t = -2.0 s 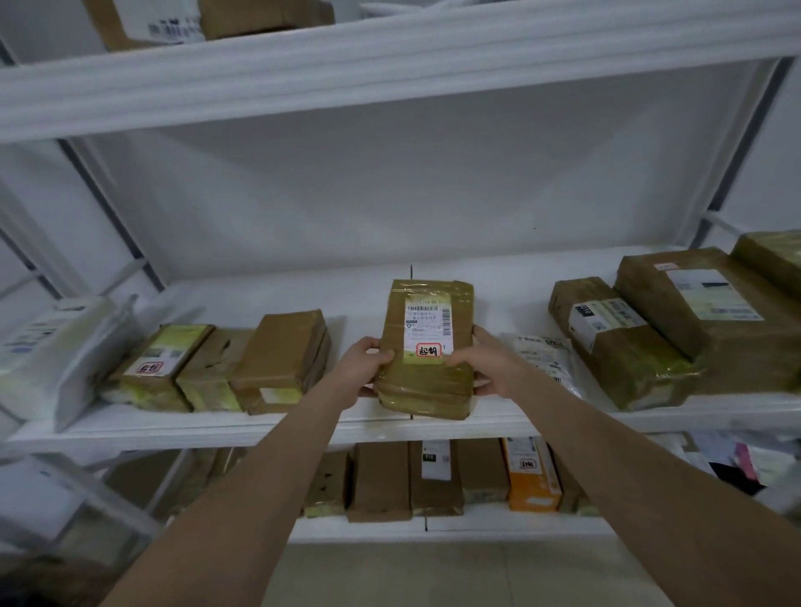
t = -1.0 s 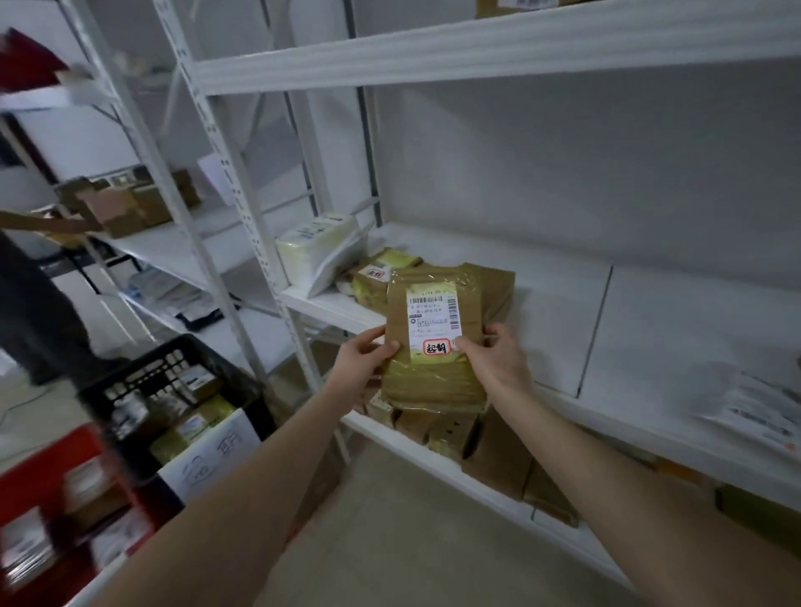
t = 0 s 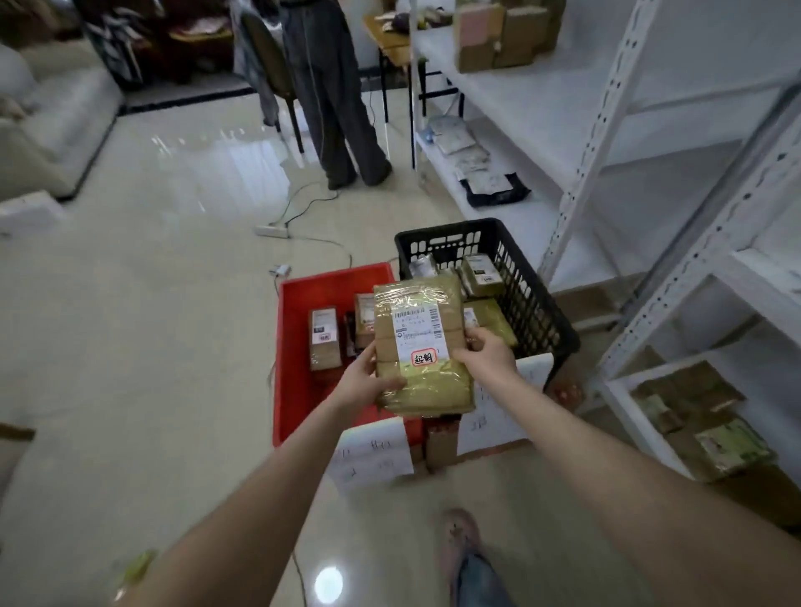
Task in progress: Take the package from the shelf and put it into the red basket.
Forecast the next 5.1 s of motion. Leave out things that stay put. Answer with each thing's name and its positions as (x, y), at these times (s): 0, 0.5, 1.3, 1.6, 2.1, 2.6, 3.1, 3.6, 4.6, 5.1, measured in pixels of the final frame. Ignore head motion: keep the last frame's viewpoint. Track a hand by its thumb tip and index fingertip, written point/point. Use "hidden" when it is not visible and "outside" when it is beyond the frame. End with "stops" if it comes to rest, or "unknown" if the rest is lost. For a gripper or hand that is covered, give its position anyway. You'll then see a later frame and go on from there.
flat yellow-taped parcel: (422, 344) (362, 319) (375, 368) (370, 360) (382, 342) (382, 342) hidden hidden hidden hidden
left hand: (406, 388)/(394, 344) (350, 340)/(344, 317) (368, 382)/(365, 368) (365, 370)/(361, 355) (403, 315)/(414, 277) (650, 389)/(696, 339) outside outside unknown
right hand: (451, 350)/(457, 331) (383, 335)/(383, 318) (378, 378)/(394, 370) (373, 369)/(388, 359) (423, 315)/(440, 294) (687, 403)/(741, 382) outside outside unknown

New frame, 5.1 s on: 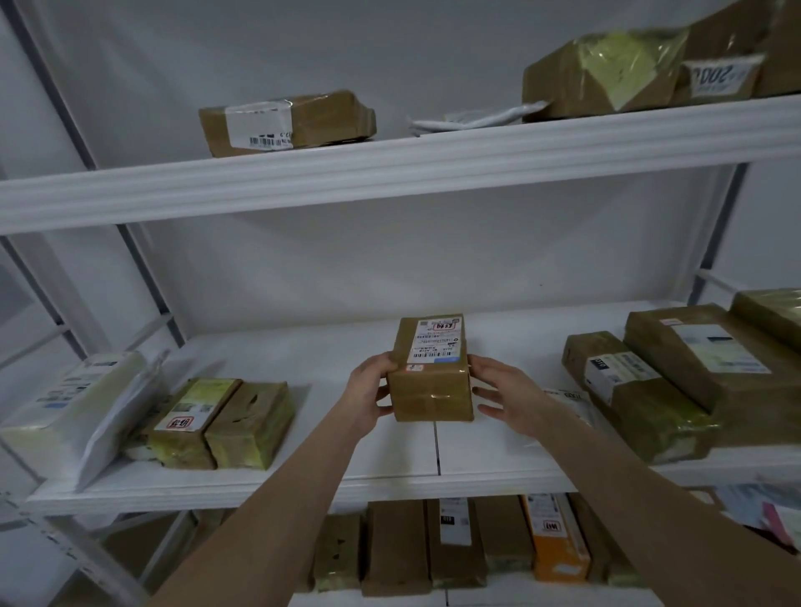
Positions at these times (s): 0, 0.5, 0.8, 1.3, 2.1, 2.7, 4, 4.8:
brown box with blue-marked label: (431, 368) (427, 398) (419, 411) (393, 402) (391, 412) (422, 401) outside outside
left hand: (397, 367)/(405, 357) (399, 396)/(396, 382) (429, 422)/(410, 404) (350, 410)/(377, 390) (371, 405)/(371, 399) (397, 421)/(392, 390) outside outside
right hand: (468, 370)/(462, 362) (443, 389)/(452, 398) (443, 398)/(444, 417) (440, 388)/(439, 371) (392, 412)/(412, 407) (435, 423)/(437, 387) outside/(164, 573) outside

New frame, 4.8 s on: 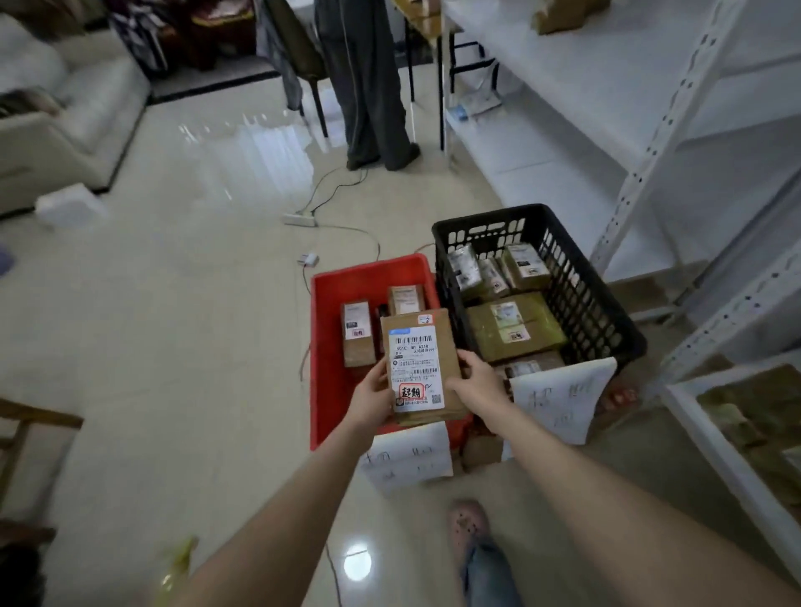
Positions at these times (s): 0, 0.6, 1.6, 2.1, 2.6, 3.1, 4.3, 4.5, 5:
brown box with blue-marked label: (422, 365) (368, 392) (370, 401) stops
left hand: (401, 394)/(397, 357) (352, 384)/(352, 374) (360, 385)/(358, 363) (485, 336)/(500, 300) outside outside unknown
right hand: (445, 380)/(454, 349) (377, 388)/(378, 379) (394, 382)/(404, 365) (513, 347)/(540, 323) outside outside unknown

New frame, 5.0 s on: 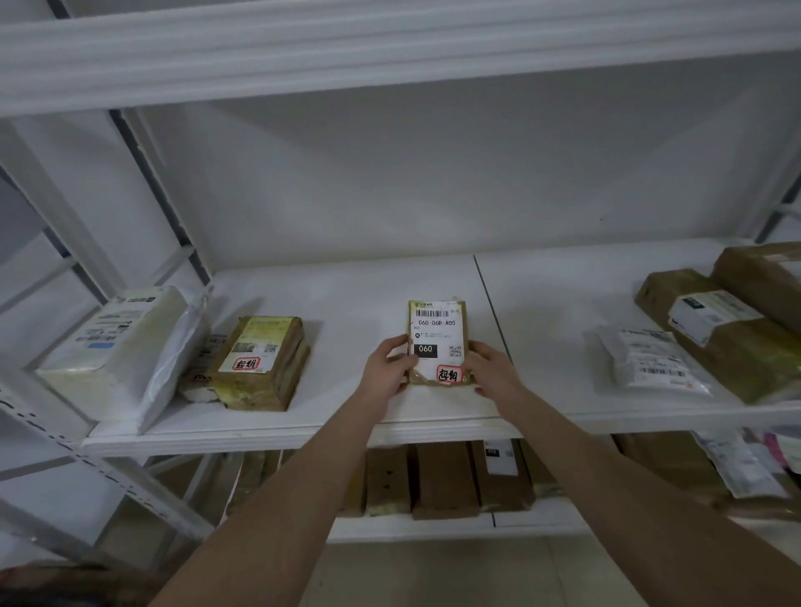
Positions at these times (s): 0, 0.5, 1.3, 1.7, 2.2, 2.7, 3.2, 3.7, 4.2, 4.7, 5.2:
small taped box with 060 label: (438, 342) (425, 351) (289, 461) outside outside outside outside outside outside stops
left hand: (415, 361)/(410, 339) (404, 379)/(398, 342) (276, 511)/(251, 471) outside outside outside outside outside outside outside (249, 557)/(242, 484)
right hand: (456, 356)/(459, 341) (444, 365)/(453, 342) (316, 463)/(311, 426) outside outside outside outside outside outside outside (287, 535)/(304, 469)

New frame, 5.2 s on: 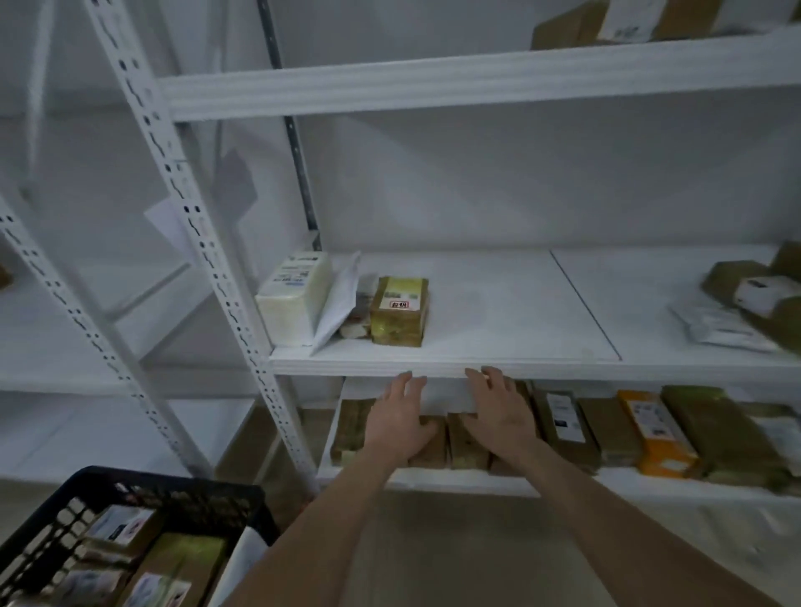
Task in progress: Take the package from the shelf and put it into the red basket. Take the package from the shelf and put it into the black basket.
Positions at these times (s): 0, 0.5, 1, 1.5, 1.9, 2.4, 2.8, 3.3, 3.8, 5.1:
small box with yellow label: (399, 310) (404, 307) (459, 309) (508, 315) (494, 318) (399, 377) (275, 512) outside outside outside
left hand: (433, 420)/(422, 374) (407, 299)/(383, 282) (453, 300)/(441, 295) (500, 318)/(488, 301) (492, 325)/(473, 304) (401, 391)/(369, 372) (263, 556)/(224, 531) outside outside outside
right hand: (460, 407)/(467, 367) (426, 319)/(446, 303) (486, 294)/(495, 302) (532, 323)/(531, 301) (523, 327)/(519, 301) (425, 377)/(420, 349) (294, 507)/(286, 466) outside outside outside

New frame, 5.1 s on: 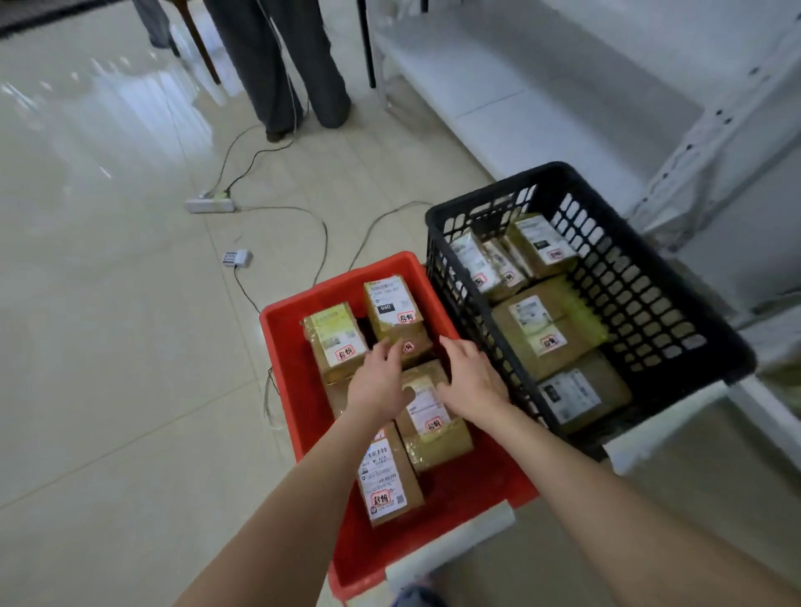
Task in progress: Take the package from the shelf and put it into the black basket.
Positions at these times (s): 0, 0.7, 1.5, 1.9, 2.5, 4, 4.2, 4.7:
tiny box with white label: outside outside outside outside outside outside outside (675, 338)
left hand: (407, 389)/(399, 336) outside outside outside outside outside outside (692, 359)/(663, 339)
right hand: (438, 379)/(442, 332) outside outside outside outside outside outside (710, 356)/(694, 335)

